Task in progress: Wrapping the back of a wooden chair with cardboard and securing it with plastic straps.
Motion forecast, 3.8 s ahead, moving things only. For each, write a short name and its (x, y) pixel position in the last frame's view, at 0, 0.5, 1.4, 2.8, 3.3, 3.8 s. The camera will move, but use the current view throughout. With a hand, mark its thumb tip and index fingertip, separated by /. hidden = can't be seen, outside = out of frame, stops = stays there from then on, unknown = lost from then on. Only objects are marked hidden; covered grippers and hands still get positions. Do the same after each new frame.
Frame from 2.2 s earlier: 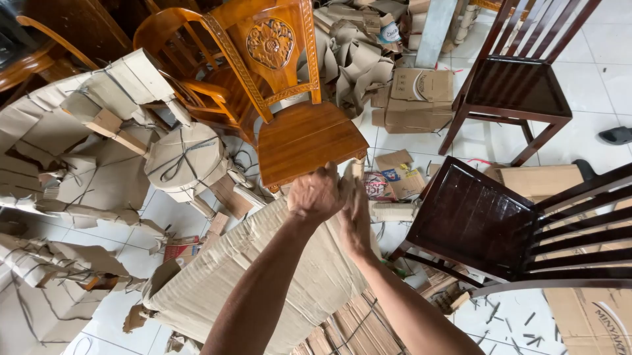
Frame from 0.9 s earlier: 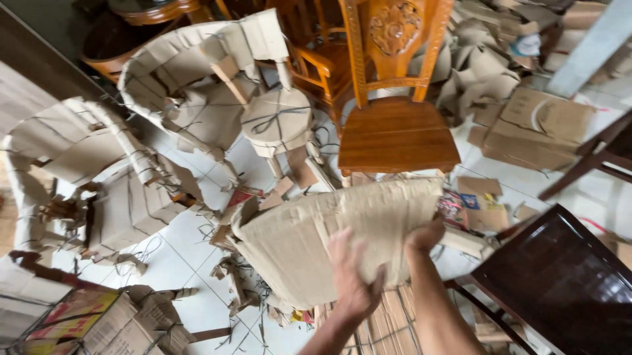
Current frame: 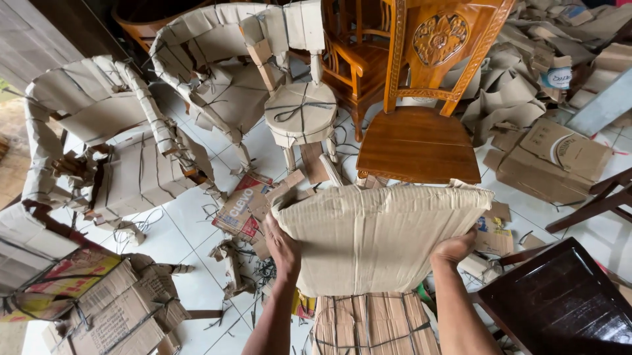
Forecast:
large beige cardboard sheet: (370, 240) (367, 239) (366, 229) (343, 296) stops
left hand: (268, 218)/(279, 210) (272, 200)/(287, 184) (286, 227)/(285, 218) outside outside outside
right hand: (474, 218)/(458, 213) (470, 223)/(459, 213) (468, 221)/(462, 214) outside outside outside

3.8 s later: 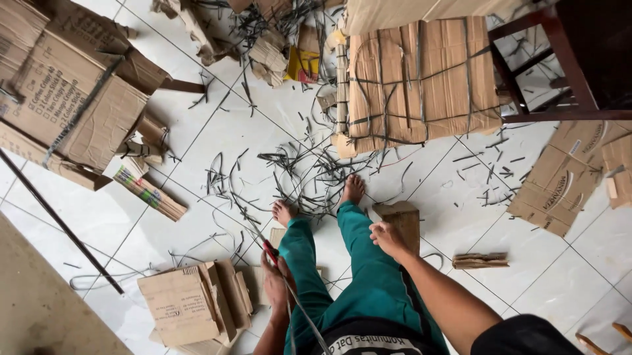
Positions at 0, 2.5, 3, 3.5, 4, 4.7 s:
long dark grey plastic strap: hidden (495, 222) (552, 332) (627, 301) outside hidden
left hand: (279, 259)/(266, 251) (316, 299)/(316, 272) (405, 329)/(411, 276) (275, 193)/(290, 244) (341, 238)/(294, 240) unknown
right hand: (374, 225)/(369, 228) (532, 275)/(513, 280) outside outside outside outside

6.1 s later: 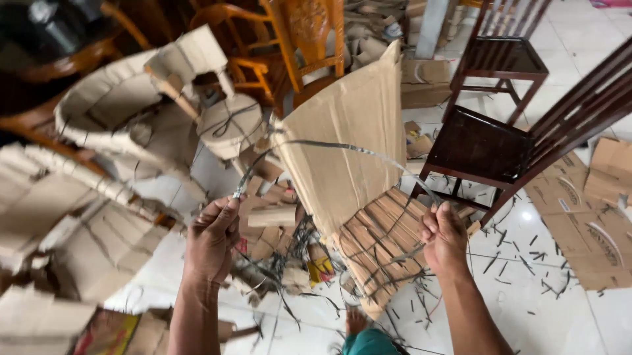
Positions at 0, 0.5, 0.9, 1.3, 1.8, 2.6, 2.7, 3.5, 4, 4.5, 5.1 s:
large beige cardboard sheet: (346, 138) (346, 138) (346, 138) (346, 138) (346, 138) (346, 138) (346, 138) (346, 138) (346, 138) (362, 130) (362, 133)
long dark grey plastic strap: (331, 145) (367, 79) (372, 52) (369, 42) (391, 40) (391, 40) (391, 39) (378, 60) (404, 53) (407, 49) (393, 62)
left hand: (233, 200)/(242, 197) (268, 99)/(273, 99) (276, 62)/(280, 62) (295, 55)/(299, 56) (318, 98)/(320, 101) (323, 110)/(331, 114) (323, 107)/(329, 109) (314, 98)/(317, 104) (386, 38)/(390, 40) (399, 66)/(394, 52) (400, 66)/(387, 68)
right hand: (447, 202)/(434, 210) (452, 149)/(447, 153) (448, 114)/(443, 119) (423, 93)/(420, 96) (405, 96)/(405, 99) (395, 87)/(386, 89) (399, 82)/(389, 84) (401, 81)/(398, 78) (407, 77)/(409, 70) (406, 64)/(405, 59) (399, 72)/(395, 71)

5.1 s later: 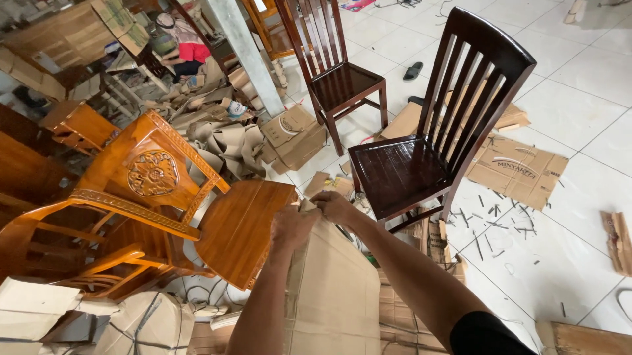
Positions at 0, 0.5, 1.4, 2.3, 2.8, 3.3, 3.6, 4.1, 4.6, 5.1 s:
large beige cardboard sheet: (329, 288) (322, 301) (307, 335) (307, 335) (307, 324) (308, 321) (312, 313) (311, 304) (316, 297) (320, 296)
long dark grey plastic strap: (304, 201) (329, 251) (323, 289) (305, 330) (306, 326) (306, 329) (308, 323) (306, 327) (308, 324) (303, 349)
left hand: (325, 213)/(304, 212) (314, 218)/(310, 227) (259, 313)/(265, 307) outside outside outside outside outside outside outside
right hand: (315, 202)/(308, 201) (339, 290)/(333, 298) outside outside outside outside outside outside stops

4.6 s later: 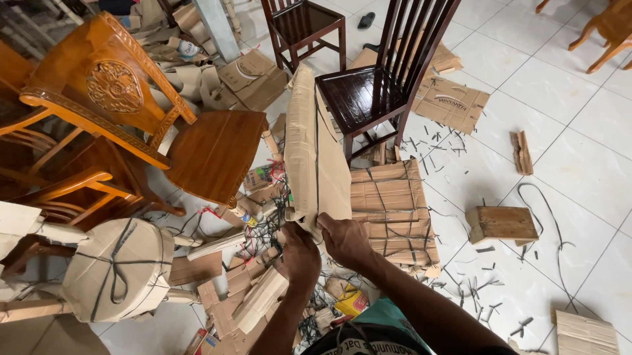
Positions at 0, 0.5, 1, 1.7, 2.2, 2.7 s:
long dark grey plastic strap: (317, 158) (318, 167) (319, 174) (319, 168) (324, 163) (328, 158)
left hand: (308, 240)/(300, 230) (304, 267)/(316, 265) (312, 311)/(329, 324) (366, 279)/(351, 274) (323, 226)/(330, 204) (330, 210)/(333, 211)
right hand: (324, 229)/(323, 231) (326, 224)/(321, 228) (325, 225)/(321, 229) (330, 225)/(319, 230) (334, 228)/(332, 231) (342, 223)/(340, 234)

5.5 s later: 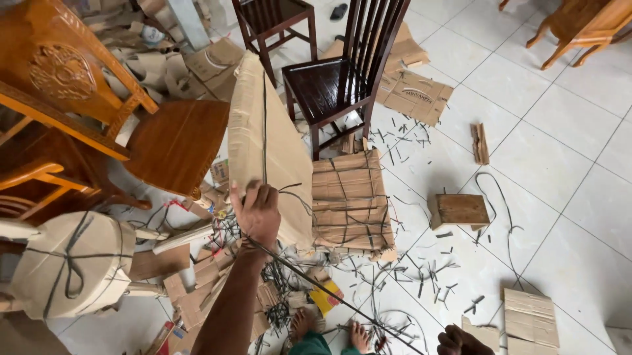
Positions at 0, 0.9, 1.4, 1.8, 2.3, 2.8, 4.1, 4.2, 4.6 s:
long dark grey plastic strap: (286, 262) (270, 170) (272, 173) (279, 185) (272, 208) (276, 200) (267, 199) stops
left hand: (268, 193)/(272, 196) (270, 194)/(274, 195) (273, 193)/(275, 194) (300, 261)/(297, 247) (233, 227)/(243, 232) (284, 249)/(280, 243) (272, 211)/(272, 209) stops
right hand: (457, 330)/(462, 341) (280, 183)/(278, 196) (286, 199)/(286, 200) (287, 202)/(287, 207) (287, 211)/(284, 209) (285, 206)/(288, 213) (280, 216)/(280, 218) (268, 209)/(269, 207) (293, 212)/(290, 215)

